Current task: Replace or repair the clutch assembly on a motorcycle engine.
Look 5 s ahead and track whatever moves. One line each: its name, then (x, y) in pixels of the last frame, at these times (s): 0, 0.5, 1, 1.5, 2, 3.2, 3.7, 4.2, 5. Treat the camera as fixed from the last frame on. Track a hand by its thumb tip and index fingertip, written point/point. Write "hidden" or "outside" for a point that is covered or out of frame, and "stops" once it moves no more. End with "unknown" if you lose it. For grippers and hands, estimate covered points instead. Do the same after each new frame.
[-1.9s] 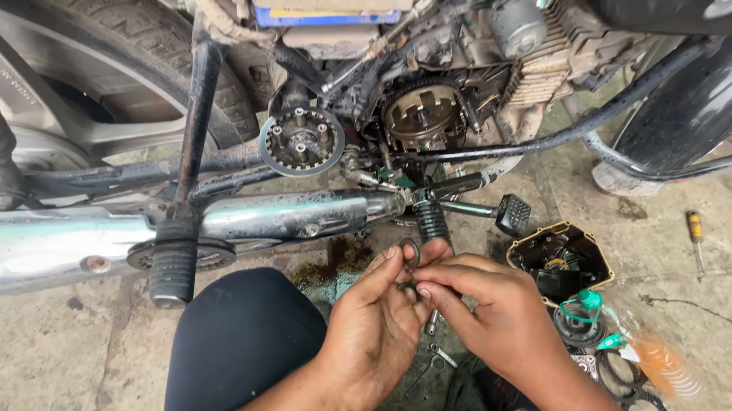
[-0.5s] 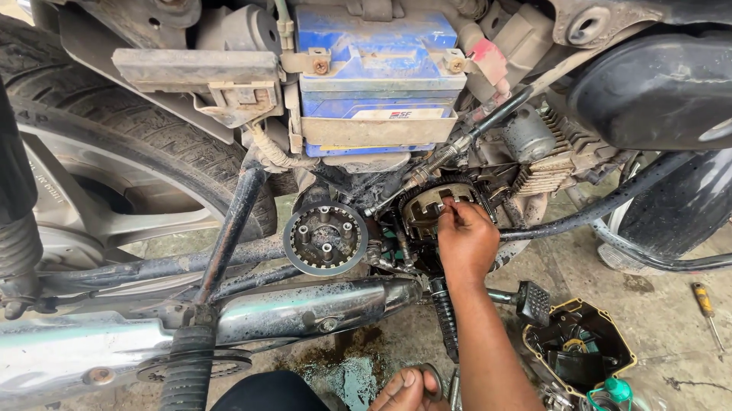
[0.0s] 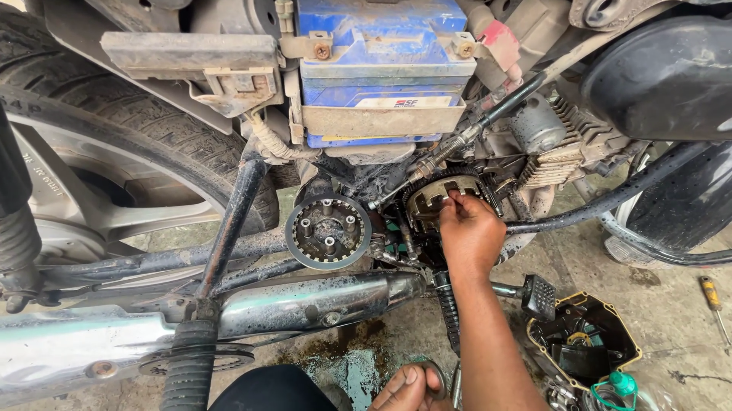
flat steel washer: (428, 376) (420, 380) (425, 359) (446, 355) (438, 336) (486, 313) hidden hidden hidden
thin steel retaining ring: hidden hidden (427, 406) (450, 401) (447, 379) (473, 319) (481, 286) (438, 230) (437, 222)
left hand: (409, 370)/(429, 381) (401, 369)/(423, 379) (400, 351)/(423, 360) (422, 348)/(445, 357) (420, 334)/(438, 339) (468, 313)/(477, 293) (482, 289)/(479, 274) (423, 231)/(421, 229) (427, 222)/(424, 217)
right hand: (448, 204)/(453, 195) (436, 201)/(446, 199) (444, 205)/(458, 202) (451, 206)/(459, 198) (471, 228)/(475, 220) (484, 326)/(480, 316) (490, 287)/(485, 283) (452, 235)/(452, 226) (449, 223)/(440, 215)

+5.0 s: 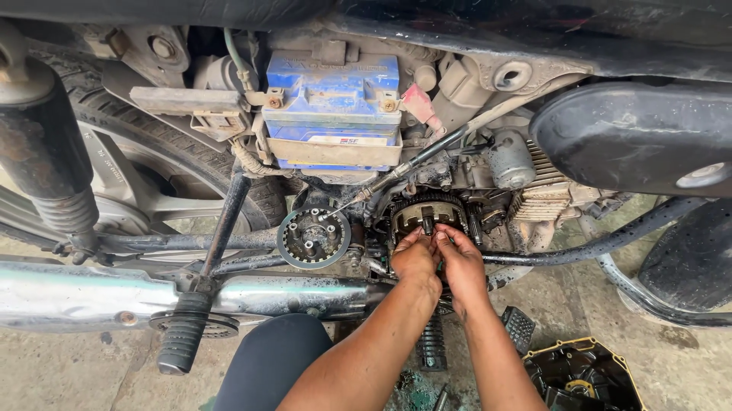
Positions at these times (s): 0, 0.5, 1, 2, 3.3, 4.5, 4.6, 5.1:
flat steel washer: hidden hidden hidden hidden hidden (449, 258) (443, 256) (435, 236)
right hand: (441, 236)/(435, 228) (443, 237)/(437, 226) (441, 235)/(441, 226) (442, 245)/(444, 234) (437, 245)/(437, 232) (449, 254)/(453, 233) (445, 250)/(449, 232) (437, 236)/(443, 232)

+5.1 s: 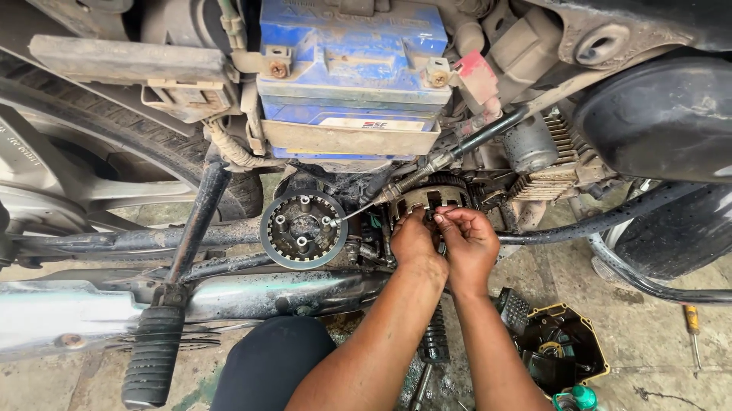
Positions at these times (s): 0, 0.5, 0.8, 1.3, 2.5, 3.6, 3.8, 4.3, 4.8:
right hand: (441, 218)/(448, 214) (441, 219)/(443, 213) (440, 222)/(442, 214) (441, 216)/(441, 208) (441, 205)/(450, 205) (432, 211)/(433, 206) (424, 219)/(429, 203) (421, 225)/(426, 206) (430, 221)/(430, 205)

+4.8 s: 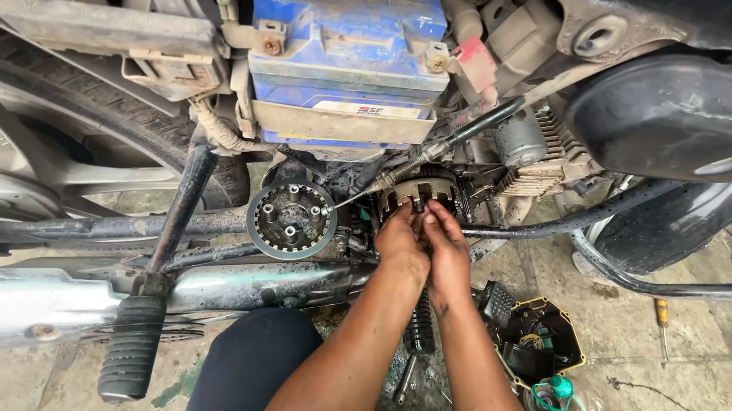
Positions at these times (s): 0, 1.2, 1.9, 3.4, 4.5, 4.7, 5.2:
left hand: (406, 201)/(411, 203) (411, 199)/(413, 197) (418, 195)/(422, 193) (416, 193)/(421, 194) (420, 191)/(434, 201) (426, 187)/(439, 197) (423, 185)/(433, 197)
right hand: (429, 218)/(428, 202) (454, 257)/(465, 225) (529, 348)/(525, 316) (431, 216)/(433, 196) (430, 219)/(441, 192) (426, 226)/(440, 191) (422, 234)/(439, 191)

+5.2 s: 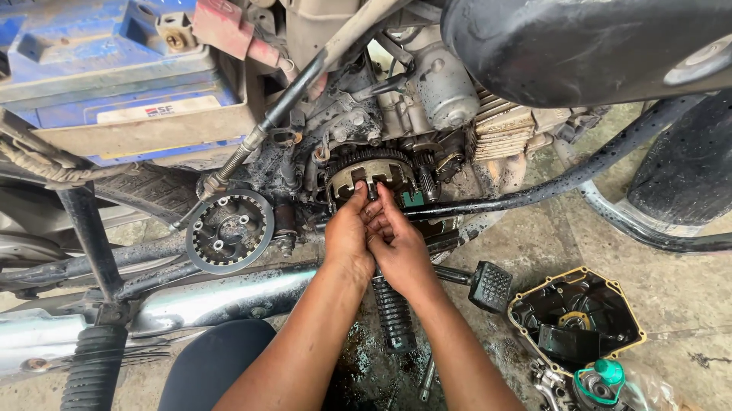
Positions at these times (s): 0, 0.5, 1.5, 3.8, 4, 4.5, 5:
dark cloth rag: hidden hidden outside (338, 393) (453, 404) (435, 335) outside
left hand: (360, 183)/(377, 193) (360, 187)/(376, 196) (384, 307)/(419, 296) (266, 245)/(369, 256) (394, 349)/(483, 246) (471, 204)/(476, 160) (474, 267)/(528, 277)
right hand: (370, 238)/(380, 186) (372, 237)/(381, 185) outside outside/(359, 363) (465, 276)/(463, 228) (629, 391)/(374, 292) outside/(592, 292)

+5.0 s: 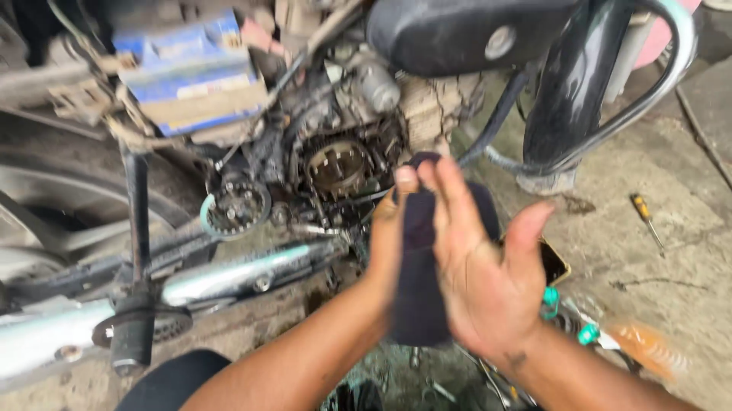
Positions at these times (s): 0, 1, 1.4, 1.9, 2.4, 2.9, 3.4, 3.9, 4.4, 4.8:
dark cloth rag: (426, 251) (352, 398) hidden hidden hidden hidden hidden hidden hidden hidden
red Hero parts box: hidden outside outside outside (650, 342) (587, 372) outside outside outside outside
left hand: (399, 175)/(435, 187) (400, 357)/(388, 339) outside outside outside/(589, 265) outside/(546, 357) outside/(555, 366) outside/(591, 350) outside/(646, 360) outside/(687, 386)
right hand: (529, 214)/(446, 157) outside outside outside outside/(661, 260) (631, 409)/(650, 316) outside/(621, 393) outside/(684, 390) outside outside

